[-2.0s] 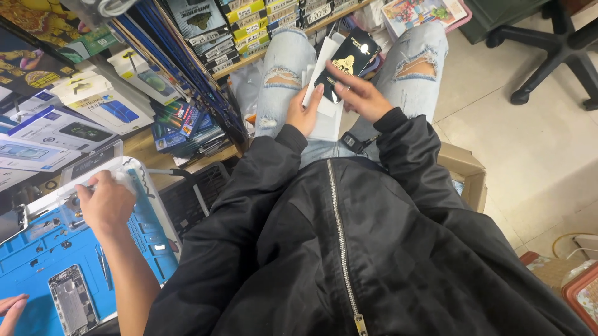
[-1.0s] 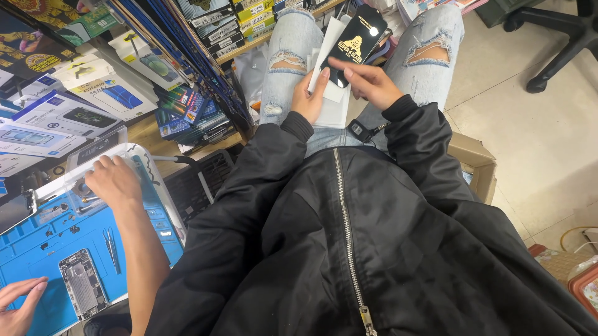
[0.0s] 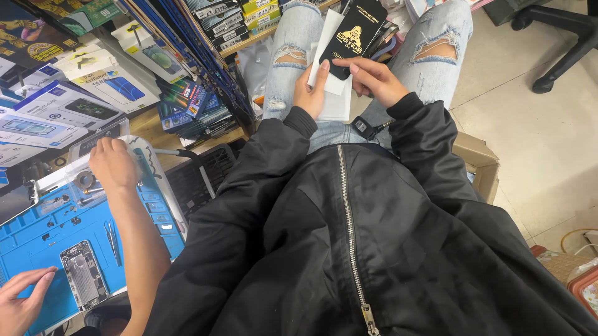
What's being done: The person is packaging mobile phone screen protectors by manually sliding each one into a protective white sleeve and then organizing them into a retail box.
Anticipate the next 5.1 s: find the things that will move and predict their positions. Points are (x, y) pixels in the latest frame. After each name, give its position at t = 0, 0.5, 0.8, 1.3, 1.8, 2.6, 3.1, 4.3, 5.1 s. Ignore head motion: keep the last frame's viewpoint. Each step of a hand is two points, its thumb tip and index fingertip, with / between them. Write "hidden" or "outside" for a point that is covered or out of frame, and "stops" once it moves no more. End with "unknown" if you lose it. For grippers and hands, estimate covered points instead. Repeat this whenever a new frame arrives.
black screen protector with gold logo: (353, 38) (361, 42) (365, 44) (373, 48) (374, 53) (362, 69) (405, 35) (373, 51) (346, 92)
white protective sleeve: (328, 47) (336, 51) (337, 52) (343, 55) (341, 66) (337, 92) (351, 100) (348, 100) (344, 96)
stack of white sleeves: (333, 103) (334, 105) (335, 106) (337, 109) (329, 106) (325, 104) (329, 88) (329, 81) (326, 78)
left hand: (325, 63)/(331, 61) (331, 67)/(336, 65) (334, 67)/(339, 66) (343, 73)/(348, 68) (320, 59)/(336, 65) (338, 69)/(346, 71) (350, 84)/(343, 90) (348, 82)/(347, 77) (342, 74)/(344, 86)
right hand: (352, 68)/(335, 63) (389, 32)/(410, 4) (367, 49)/(365, 43) (374, 45)/(370, 46) (376, 49)/(372, 47) (362, 62)/(359, 69) (415, 26)/(412, 29) (385, 38)/(397, 14) (363, 58)/(354, 59)

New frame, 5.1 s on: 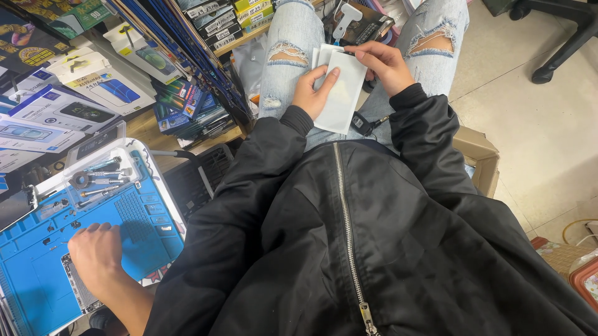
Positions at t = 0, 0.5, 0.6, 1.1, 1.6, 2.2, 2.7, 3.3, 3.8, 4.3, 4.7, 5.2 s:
white protective sleeve: (340, 92) (340, 90) (339, 90) (355, 77) (448, 55) (442, 187) (425, 190) hidden hidden hidden hidden hidden
stack of white sleeves: (320, 75) (320, 73) (320, 73) (327, 90) (330, 88) (338, 91) (340, 87) (337, 87) (336, 87) (332, 88) (327, 87) (330, 92)
left hand: (337, 70)/(339, 82) (335, 68)/(342, 74) (335, 67)/(340, 76) (341, 74)/(342, 79) (335, 69)/(343, 77) (337, 73)/(345, 82) (341, 69)/(346, 78) (343, 78)/(344, 72) (344, 77)/(342, 59) (338, 72)/(330, 48) (351, 84)/(346, 70) (353, 87)/(348, 71)
right hand: (357, 53)/(349, 54) (352, 61)/(348, 54) (351, 62)/(347, 56) (366, 45)/(370, 47) (494, 41)/(494, 29) (453, 183)/(454, 182) (429, 195)/(436, 192) (455, 52)/(454, 47) (360, 49)/(356, 52) (361, 46)/(362, 42) (367, 42)/(363, 45) (363, 46)/(362, 57)

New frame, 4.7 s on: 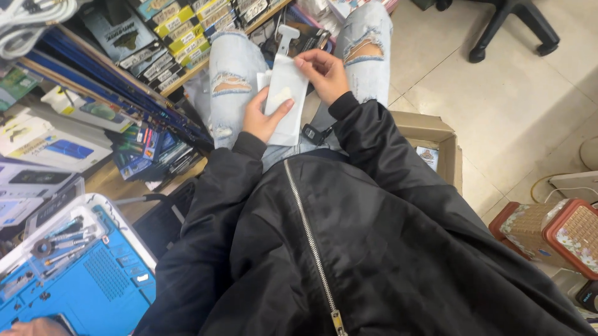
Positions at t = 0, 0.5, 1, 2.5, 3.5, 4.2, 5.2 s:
black screen protector with gold logo: hidden hidden (302, 60) (303, 68) (278, 60) (292, 65) (291, 64)
white protective sleeve: (285, 99) (287, 98) (290, 97) (286, 103) (274, 105) (282, 106) (282, 106)
stack of white sleeves: (271, 107) (275, 112) (275, 112) (284, 132) (279, 128) (282, 133) (282, 133)
left hand: (292, 101)/(286, 88) (294, 103)/(288, 89) (295, 106)/(288, 91) (288, 99)/(293, 97) (272, 89)/(277, 88) (281, 95)/(286, 93) (279, 94)/(285, 95)
right hand: (297, 61)/(295, 63) (296, 64)/(299, 74) (306, 56)/(309, 67) (325, 41)/(316, 53) (290, 71)/(276, 55) (306, 53)/(296, 36) (285, 82)/(267, 90)

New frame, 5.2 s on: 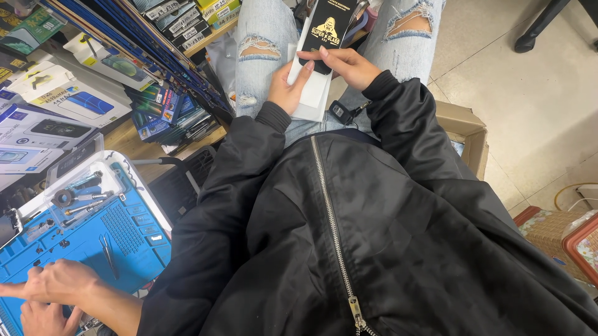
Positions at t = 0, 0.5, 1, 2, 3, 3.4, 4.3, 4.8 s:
black screen protector with gold logo: (327, 31) (335, 38) (315, 26) (323, 29) (319, 27) (324, 28) (327, 31) (334, 37)
left hand: (311, 64)/(316, 65) (316, 68)/(322, 65) (303, 58)/(308, 56) (308, 61)/(313, 62) (305, 60)/(310, 62) (308, 60)/(312, 67) (309, 63)/(310, 75) (314, 67)/(321, 67)
right hand: (321, 50)/(299, 58) (358, 12)/outside (327, 44)/(307, 34) (363, 10)/(338, 9) (323, 54)/(299, 51) (338, 30)/(310, 38) (322, 52)/(300, 51) (349, 17)/(328, 7)

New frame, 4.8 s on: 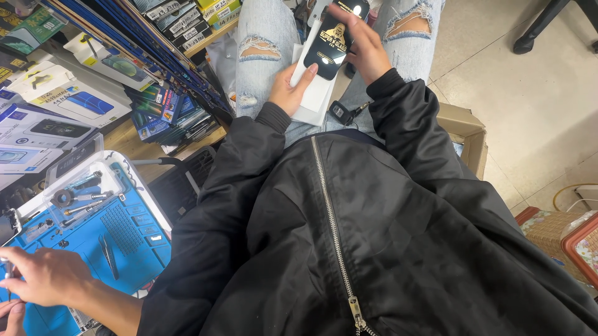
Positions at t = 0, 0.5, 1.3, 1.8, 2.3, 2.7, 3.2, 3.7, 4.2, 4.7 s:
black screen protector with gold logo: (334, 38) (328, 34) (316, 26) (320, 28) (332, 35) (325, 30) (327, 32) (333, 36) (337, 38) (340, 39)
left hand: (314, 68)/(320, 68) (311, 64)/(316, 63) (302, 58)/(308, 56) (306, 60)/(312, 61) (312, 66)/(318, 67) (308, 64)/(314, 63) (311, 64)/(312, 73) (314, 68)/(319, 68) (319, 71)/(323, 65) (320, 73)/(322, 65)
right hand: (349, 18)/(328, 8) (342, 27)/(337, 1) (327, 45)/(312, 58) (335, 34)/(328, 51) (343, 28)/outside (320, 59)/(308, 33) (321, 57)/(305, 49) (346, 24)/outside (342, 30)/outside (346, 26)/(355, 5)

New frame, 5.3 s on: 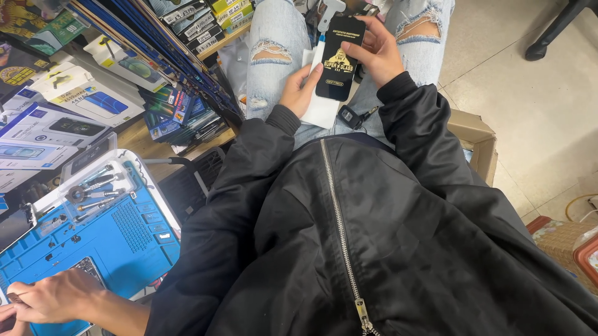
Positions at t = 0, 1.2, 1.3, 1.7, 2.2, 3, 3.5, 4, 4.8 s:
black screen protector with gold logo: (340, 59) (367, 24) (363, 27) (348, 42) (331, 61) hidden hidden hidden hidden
white protective sleeve: (318, 93) (327, 87) (327, 88) (328, 88) (323, 85) (333, 66) (340, 51) (349, 43) (395, 20)
stack of white sleeves: (315, 107) (310, 84) (310, 84) (310, 83) (308, 85) (315, 104) (318, 103) (318, 99) (323, 88)
right hand: (343, 46)/(349, 25) (380, 13)/outside (373, 17)/(377, 3) (355, 30)/(370, 12) (342, 41)/(339, 38) (354, 31)/(356, 40) (339, 49)/(340, 56) (341, 47)/(344, 56) (396, 13)/(398, 8)

